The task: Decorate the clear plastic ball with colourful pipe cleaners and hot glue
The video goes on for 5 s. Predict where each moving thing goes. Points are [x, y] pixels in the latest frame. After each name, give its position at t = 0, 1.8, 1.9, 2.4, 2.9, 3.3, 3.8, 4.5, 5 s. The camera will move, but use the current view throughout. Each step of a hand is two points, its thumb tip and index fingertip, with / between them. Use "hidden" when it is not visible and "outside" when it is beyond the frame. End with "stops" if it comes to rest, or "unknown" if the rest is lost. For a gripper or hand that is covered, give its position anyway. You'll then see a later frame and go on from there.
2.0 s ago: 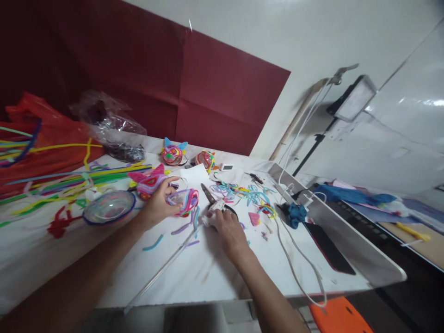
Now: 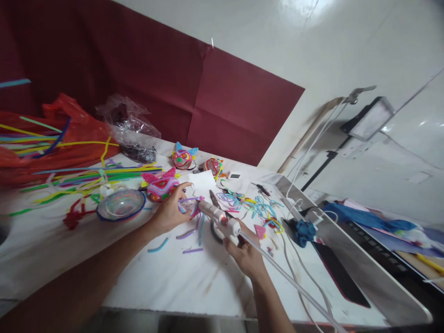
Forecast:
white hot glue gun: [221, 220] [224, 226] [224, 226] [232, 221] [219, 222] [221, 241] stops
right hand: [226, 239]/[219, 230] [226, 245]/[222, 233] [226, 245]/[223, 233] [234, 239]/[231, 230] [229, 234]/[221, 226] [206, 205]/[205, 204] [204, 202]/[204, 205] [206, 208]/[203, 209] [206, 209]/[204, 200]

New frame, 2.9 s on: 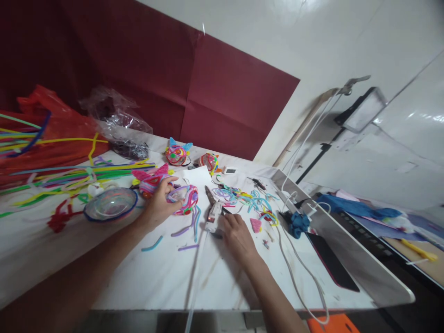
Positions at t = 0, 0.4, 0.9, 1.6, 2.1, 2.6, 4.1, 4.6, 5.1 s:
white hot glue gun: [214, 218] [217, 237] stops
clear plastic ball with pink and purple pipe cleaners: [183, 199] [186, 201] [185, 204] [187, 208] [188, 209] [191, 213] stops
left hand: [183, 200]/[178, 180] [186, 205]/[183, 183] [187, 209]/[187, 186] [187, 212]/[192, 189] [188, 213]/[191, 187] [191, 219]/[196, 190] [193, 221]/[197, 194] [189, 219]/[197, 214] [190, 220]/[196, 208]
right hand: [225, 229]/[217, 222] [201, 202]/[199, 201] [198, 199]/[198, 202] [201, 204]/[198, 206] [200, 206]/[198, 196] [201, 210]/[206, 197] stops

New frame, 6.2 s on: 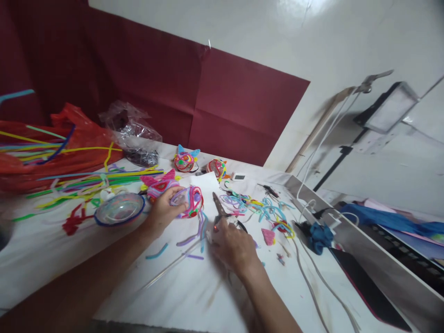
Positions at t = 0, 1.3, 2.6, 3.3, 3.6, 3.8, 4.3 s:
white hot glue gun: [217, 233] [224, 219] hidden [219, 214] stops
right hand: [220, 245]/[219, 228] [230, 230]/[228, 215] unknown

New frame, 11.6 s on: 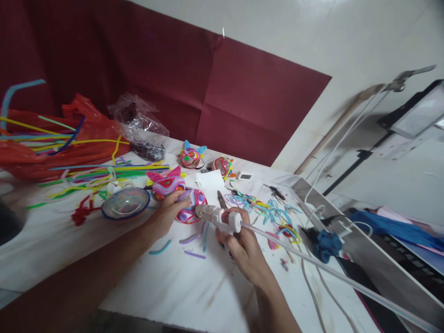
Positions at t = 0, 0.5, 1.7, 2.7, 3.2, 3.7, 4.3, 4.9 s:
white hot glue gun: [220, 219] [220, 219] [226, 216] [243, 206] [220, 221] [225, 269] stops
clear plastic ball with pink and purple pipe cleaners: [190, 205] [190, 206] [190, 205] [192, 204] [188, 197] [192, 205] [199, 217] [196, 218]
left hand: [193, 202]/[193, 197] [193, 202]/[193, 197] [195, 201]/[194, 195] [195, 203]/[191, 192] [191, 202]/[188, 185] unknown
right hand: [225, 233]/[222, 221] [224, 234]/[220, 221] [230, 228]/[228, 219] [245, 214]/[246, 199] [228, 226]/[218, 213] [207, 215]/[207, 194] [200, 228]/[202, 196] [196, 231]/[200, 201]

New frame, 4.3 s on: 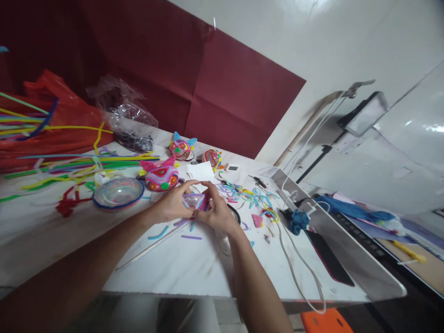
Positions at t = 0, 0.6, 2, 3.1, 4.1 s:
left hand: [196, 210]/[203, 184] [195, 212]/[199, 184] [194, 204]/[195, 182] [196, 200]/[192, 182] [196, 200]/[193, 184]
right hand: [198, 211]/[198, 183] [194, 214]/[196, 188] [199, 208]/[206, 187] [199, 204]/[209, 186] [206, 199]/[210, 187]

